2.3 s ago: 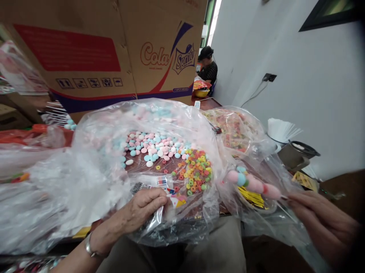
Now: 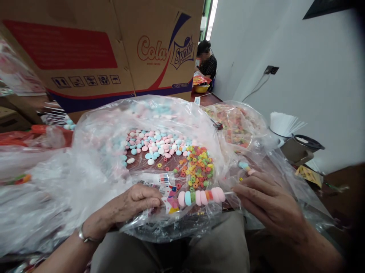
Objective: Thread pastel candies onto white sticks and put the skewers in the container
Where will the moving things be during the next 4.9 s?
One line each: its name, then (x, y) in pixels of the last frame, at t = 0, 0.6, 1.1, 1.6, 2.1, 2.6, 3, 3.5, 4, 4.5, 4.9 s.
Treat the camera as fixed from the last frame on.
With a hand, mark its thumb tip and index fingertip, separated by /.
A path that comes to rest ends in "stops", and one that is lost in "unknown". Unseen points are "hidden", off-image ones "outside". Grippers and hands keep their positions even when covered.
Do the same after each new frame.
pastel candy skewer with green and red rings: (201, 197) (199, 201) (198, 199) (199, 199) (196, 200) (193, 203) (195, 202) (191, 201) (190, 196) (186, 197) (187, 194)
left hand: (163, 202)/(154, 219) (161, 203)/(157, 220) (163, 203)/(157, 221) (160, 201)/(157, 217) (162, 201)/(158, 217) (165, 202)/(156, 217) (167, 203)/(158, 216) (168, 196)/(160, 210) (165, 196)/(161, 210) (171, 204)/(166, 215) (167, 194)/(168, 201)
right hand: (241, 194)/(230, 192) (235, 194)/(227, 195) (233, 193)/(226, 193) (235, 193)/(227, 194) (231, 195)/(223, 195) (227, 194)/(221, 200) (229, 192)/(223, 199) (225, 193)/(221, 204) (222, 193)/(219, 204) (220, 191)/(215, 200) (222, 193)/(223, 207)

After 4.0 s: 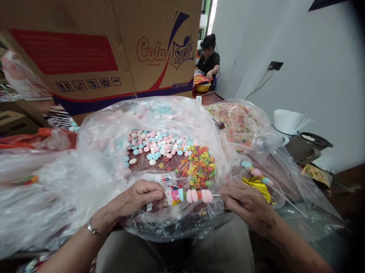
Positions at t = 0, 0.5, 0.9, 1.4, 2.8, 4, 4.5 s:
pastel candy skewer with green and red rings: (191, 196) (187, 197) (188, 194) (185, 203) (177, 208) (171, 215) (166, 233)
clear printed candy wrapper: (155, 203) (154, 211) (156, 205) (153, 218) (160, 219) (159, 230) (155, 246)
left hand: (166, 196)/(162, 210) (172, 204)/(167, 214) (168, 194)/(169, 200) (177, 215)/(180, 214) (173, 225)/(185, 196) (184, 242)/(182, 210) (183, 251)/(180, 233)
right hand: (224, 193)/(221, 204) (222, 191)/(216, 201) (223, 193)/(225, 207) (218, 194)/(221, 206) (209, 196)/(216, 207) (191, 198)/(195, 203) (182, 213)/(187, 216)

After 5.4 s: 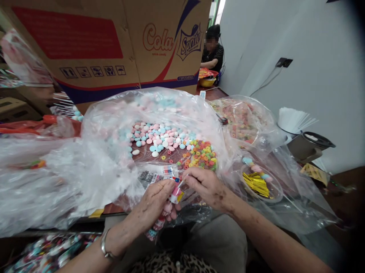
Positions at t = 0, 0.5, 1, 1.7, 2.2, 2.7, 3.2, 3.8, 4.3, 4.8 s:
pastel candy skewer with green and red rings: (163, 215) (171, 209) (167, 221) hidden hidden hidden (186, 216) (177, 213) (172, 211) (186, 164)
clear printed candy wrapper: (163, 215) (171, 207) (167, 221) (176, 200) (182, 188) (182, 194) (187, 213) (186, 182) (172, 211) (186, 166)
gold twist tie: hidden hidden hidden hidden hidden hidden (228, 171) (185, 179) (186, 176) (187, 173)
left hand: (177, 179)/(177, 199) (184, 185)/(177, 195) (186, 197)/(188, 213) (195, 213)/(189, 222) (182, 192)/(178, 203) (182, 194)/(176, 207) (201, 192)/(193, 203) (189, 181)/(184, 188) (183, 207)/(184, 209) (182, 166)/(186, 178)
right hand: (185, 179)/(184, 185) (180, 187)/(183, 191) (188, 191)/(183, 197) (194, 211)/(195, 211) (258, 176)/(253, 178) (262, 175)/(251, 167) (237, 174)/(233, 179) (194, 185)/(188, 190) (188, 203)/(186, 205) (193, 165)/(190, 173)

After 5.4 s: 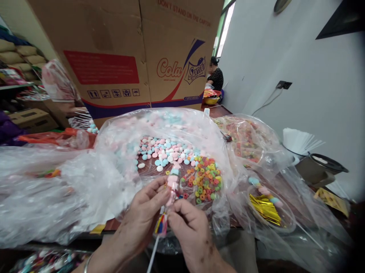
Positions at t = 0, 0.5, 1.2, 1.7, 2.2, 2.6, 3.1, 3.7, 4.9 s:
pastel candy skewer with yellow rings: (264, 190) (264, 190) (264, 190) (264, 190) (264, 190) (264, 190) (264, 190) (274, 192) (202, 199)
clear printed candy wrapper: hidden (161, 197) (160, 195) (172, 199) (176, 199) (176, 199) (176, 207) (177, 210) (178, 187)
right hand: (167, 211)/(165, 221) (164, 229)/(160, 243) (181, 190)/(177, 197) (176, 188)/(174, 192) (185, 185)/(190, 202) (188, 188)/(192, 200) (299, 203)/(292, 199) (310, 218)/(304, 222) (239, 218)/(230, 214)

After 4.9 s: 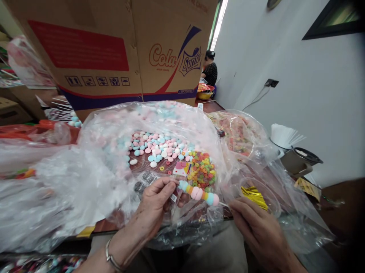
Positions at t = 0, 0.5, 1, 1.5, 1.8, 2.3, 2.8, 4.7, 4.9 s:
pastel candy skewer with yellow rings: (198, 193) (193, 193) (187, 190) (185, 193) (181, 193) (180, 191) (208, 186) (188, 206) (187, 206)
clear printed candy wrapper: (176, 184) (172, 182) (171, 180) (172, 181) (171, 179) (171, 179) (162, 187) (163, 207) (162, 209)
left hand: (179, 182)/(177, 185) (178, 182)/(173, 183) (177, 180)/(172, 183) (173, 181)/(171, 185) (171, 180)/(171, 184) (170, 179)/(171, 182) (162, 184)/(165, 187) (173, 207)/(166, 212) (176, 220)/(178, 208)
right hand: (235, 210)/(226, 207) (227, 215)/(216, 207) (218, 218)/(208, 205) (212, 218)/(204, 207) (203, 221)/(196, 209) (201, 213)/(194, 203) (237, 205)/(231, 204) (223, 203)/(215, 207) (222, 203)/(215, 207)

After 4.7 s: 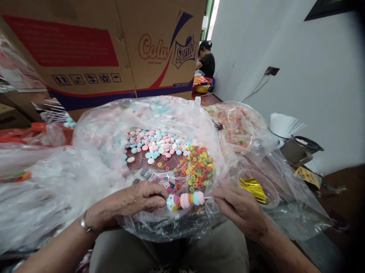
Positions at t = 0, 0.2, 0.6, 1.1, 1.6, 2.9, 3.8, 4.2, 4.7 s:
pastel candy skewer with yellow rings: (185, 200) (184, 201) (184, 205) (178, 210) (180, 204) (178, 210) (174, 214) (176, 206) (174, 213)
clear printed candy wrapper: (158, 202) (156, 205) (157, 211) (153, 219) (156, 208) hidden (164, 216) (166, 209) (166, 216)
left hand: (168, 202)/(162, 207) (171, 215)/(172, 202) (175, 231)/(183, 216) (174, 239)/(176, 221) (176, 219)/(177, 204) unknown
right hand: (218, 196)/(211, 200) (217, 196)/(211, 199) (215, 198)/(213, 206) (210, 203)/(207, 212) (214, 204)/(209, 213) (206, 208)/(210, 222) (195, 211)/(198, 220) (205, 200)/(205, 209) (195, 205)/(198, 212)

